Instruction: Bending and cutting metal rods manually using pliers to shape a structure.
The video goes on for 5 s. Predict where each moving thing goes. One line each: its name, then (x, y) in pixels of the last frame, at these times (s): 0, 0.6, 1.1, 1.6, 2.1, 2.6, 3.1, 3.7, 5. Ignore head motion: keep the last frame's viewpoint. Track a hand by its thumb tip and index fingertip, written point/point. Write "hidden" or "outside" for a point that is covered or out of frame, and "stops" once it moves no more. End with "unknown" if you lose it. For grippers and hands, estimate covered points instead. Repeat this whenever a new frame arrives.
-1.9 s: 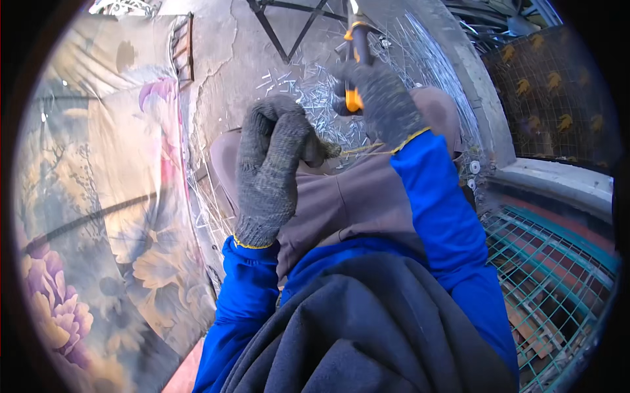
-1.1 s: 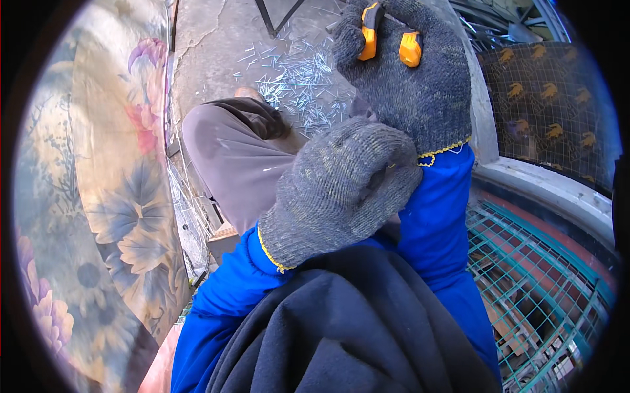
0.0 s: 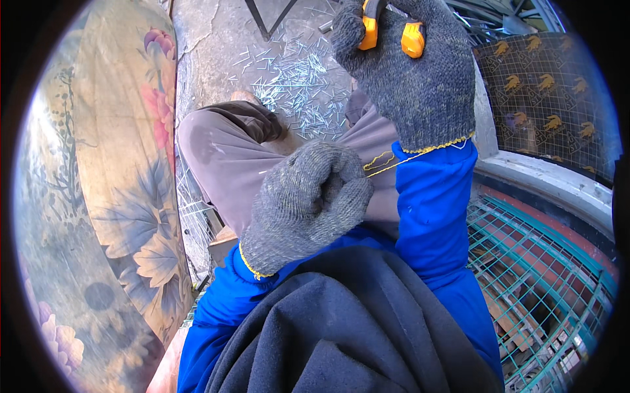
pliers with orange and black handles: (386, 18) (391, 17) (393, 14) (384, 17) (263, 21) (222, 91) (271, 103) (315, 87) (486, 50)
yellow thread: (382, 168) (355, 155) (283, 138) (274, 187) (213, 167) (132, 151) (90, 143) (199, 126) (429, 78)
left hand: (360, 187)/(353, 170) (315, 170)/(304, 157) (190, 145)/(187, 134) (133, 153)/(163, 126) (194, 97)/(198, 105) (116, 88)/(115, 107) (73, 135)/(74, 144) (62, 172)/(62, 182) (88, 113)/(87, 96)
right hand: outside outside outside outside (262, 76)/(286, 28) (277, 116)/(273, 81) (310, 123)/(302, 82) (352, 109)/(351, 69) (461, 78)/(480, 57)

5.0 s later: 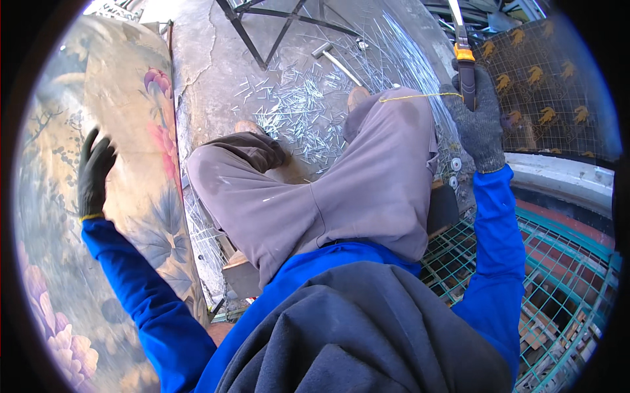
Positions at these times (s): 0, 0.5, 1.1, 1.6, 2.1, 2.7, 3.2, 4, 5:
pliers with orange and black handles: (465, 59) (407, 40) (347, 29) (344, 38) (330, 54) (309, 68) (391, 35) (262, 233) (300, 45)
yellow thread: (413, 96) (384, 115) (349, 99) (349, 101) (337, 114) (206, 118) (344, 171) (228, 92) hidden
left hand: (102, 147)/(98, 131) (110, 104)/(140, 99) (138, 204)/(134, 200) (151, 217)/(125, 209) (121, 195)/(125, 196) (180, 115)/(217, 96) (338, 171)/(333, 129) (178, 104)/(229, 93) (329, 138)/(314, 144)
right hand: (444, 92)/(460, 67) (399, 84)/(399, 57) (357, 72)/(352, 37) (358, 81)/(347, 67) (342, 111)/(328, 80) (297, 121)/(308, 98) (406, 20)/(368, 7) (303, 253)/(257, 230) (294, 85)/(319, 72)

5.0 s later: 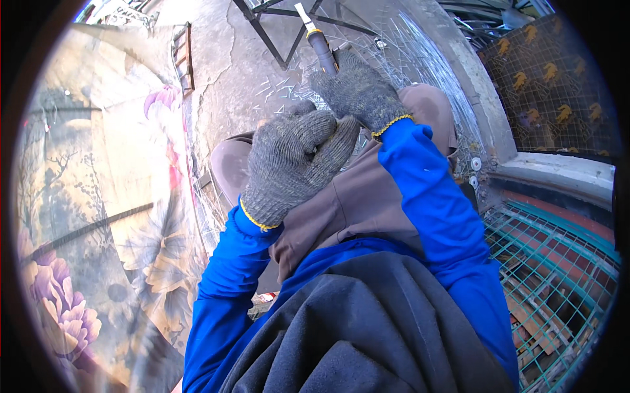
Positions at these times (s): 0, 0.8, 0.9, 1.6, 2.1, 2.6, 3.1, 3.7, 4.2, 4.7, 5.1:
pliers with orange and black handles: (318, 42) (317, 42) (315, 42) (322, 32) (325, 35) (331, 42) (369, 32) (423, 7) (425, 10) stops
yellow thread: hidden hidden hidden hidden hidden (267, 145) (259, 157) (305, 118) (406, 124) (407, 125) (345, 104)
left hand: (348, 129)/(333, 135) (355, 169)/(341, 149) (350, 171)/(334, 154) (159, 112)/(151, 130) (122, 137)/(116, 150) (95, 175)/(92, 184) (84, 207)/(82, 215) (176, 98)/(190, 82) (412, 134)/(391, 126) (402, 137)/(397, 144) (290, 79)/(311, 106)
right hand: (313, 81)/(337, 69) (319, 77)/(341, 63) (319, 75)/(340, 61) (321, 70)/(338, 50) (324, 74)/(341, 55) (335, 79)/(350, 62) (363, 72)/(372, 57) outside outside outside (433, 2)/outside

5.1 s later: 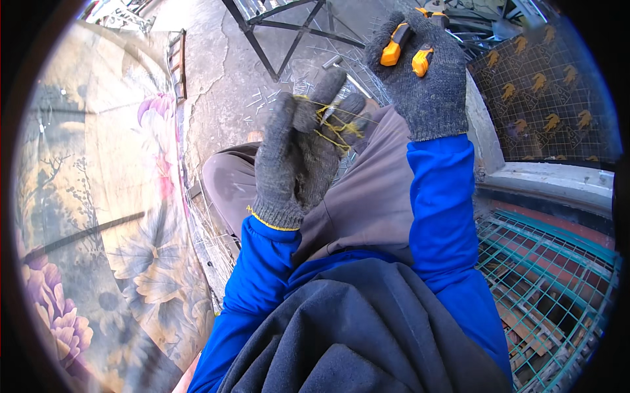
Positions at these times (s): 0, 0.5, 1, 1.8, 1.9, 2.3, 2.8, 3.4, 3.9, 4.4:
pliers with orange and black handles: (415, 33) (401, 26) (358, 7) (352, 22) (337, 30) (309, 55) (303, 66) (328, 69) (329, 93) (368, 62)
yellow thread: (335, 124) hidden hidden hidden hidden hidden hidden hidden (81, 185) (138, 171)
left hand: (283, 98)/(302, 126) (390, 170)/(389, 160) (372, 168)/(376, 151) (351, 169)/(338, 169) (348, 165)/(335, 163) (340, 178)/(332, 169) (319, 183)/(313, 172) (294, 180)/(294, 177) (113, 155)/(99, 196) (120, 168)/(131, 157)
right hand: (425, 21)/(401, 12) (391, 38)/(367, 30) (326, 44)/(321, 38) (321, 60)/(333, 46) (315, 69)/(328, 49) (306, 88)/(320, 55) (312, 92)/(323, 49) (323, 91)/(337, 59) (333, 115)/(341, 78) (353, 96)/(359, 63)

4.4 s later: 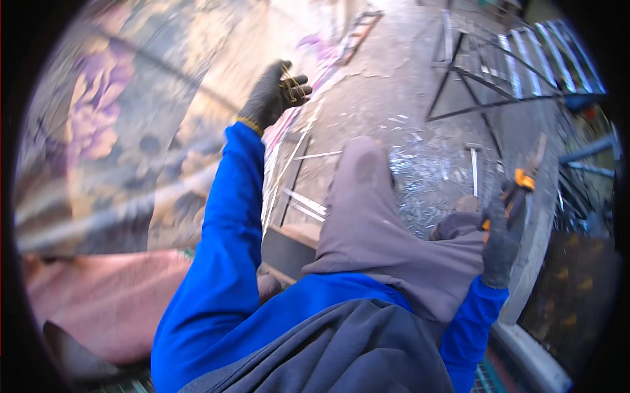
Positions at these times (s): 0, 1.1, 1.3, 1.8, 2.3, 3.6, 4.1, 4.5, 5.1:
pliers with orange and black handles: (520, 189) (363, 174) (315, 173) (283, 170) (301, 140) (384, 102) (433, 106) (423, 131) (442, 129)
yellow thread: (292, 84) (265, 113) (288, 114) (256, 120) hidden hidden hidden hidden hidden
left hand: (284, 66)/(295, 68) (248, 107)/(272, 107) (249, 104)/(295, 105) (227, 110)/(269, 115) (215, 168)/(213, 163) (306, 125)/(309, 122) (447, 224)/(459, 201) (473, 224)/(486, 214) (450, 175)/(456, 166)
right hand: (496, 201)/(513, 182) (367, 203)/(369, 180) (329, 196)/(329, 173) (297, 194)/(294, 173) (316, 164)/(314, 144) (390, 128)/(389, 106) (442, 129)/(454, 111) (430, 160)/(444, 137) (426, 166)/(436, 148)

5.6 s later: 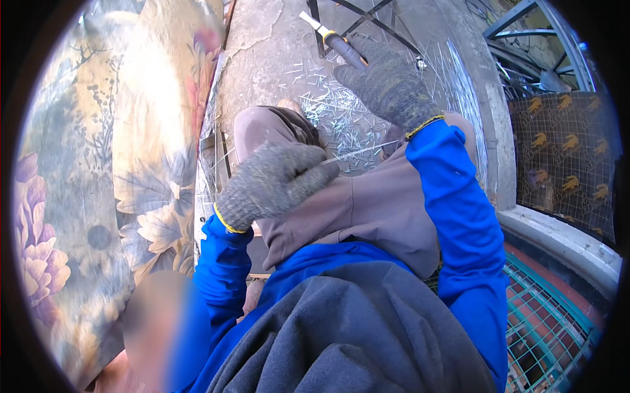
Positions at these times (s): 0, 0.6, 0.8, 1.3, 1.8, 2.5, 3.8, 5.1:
pliers with orange and black handles: (333, 40) (340, 28) (353, 23) (399, 26) (461, 45) (419, 53) outside outside
left hand: (322, 175)/(321, 169) (158, 124)/(167, 121) (209, 133)/(219, 130) (185, 144)/(167, 163) (136, 182)/(128, 170) (160, 191)/(153, 193) (376, 72)/(369, 68) outside/(355, 5)
right hand: (345, 68)/(342, 47) (373, 22)/(362, 18) (383, 19)/(365, 15) (399, 42)/(400, 38) (460, 64)/(462, 45) (438, 76)/(437, 52) outside (380, 31)/(382, 22)

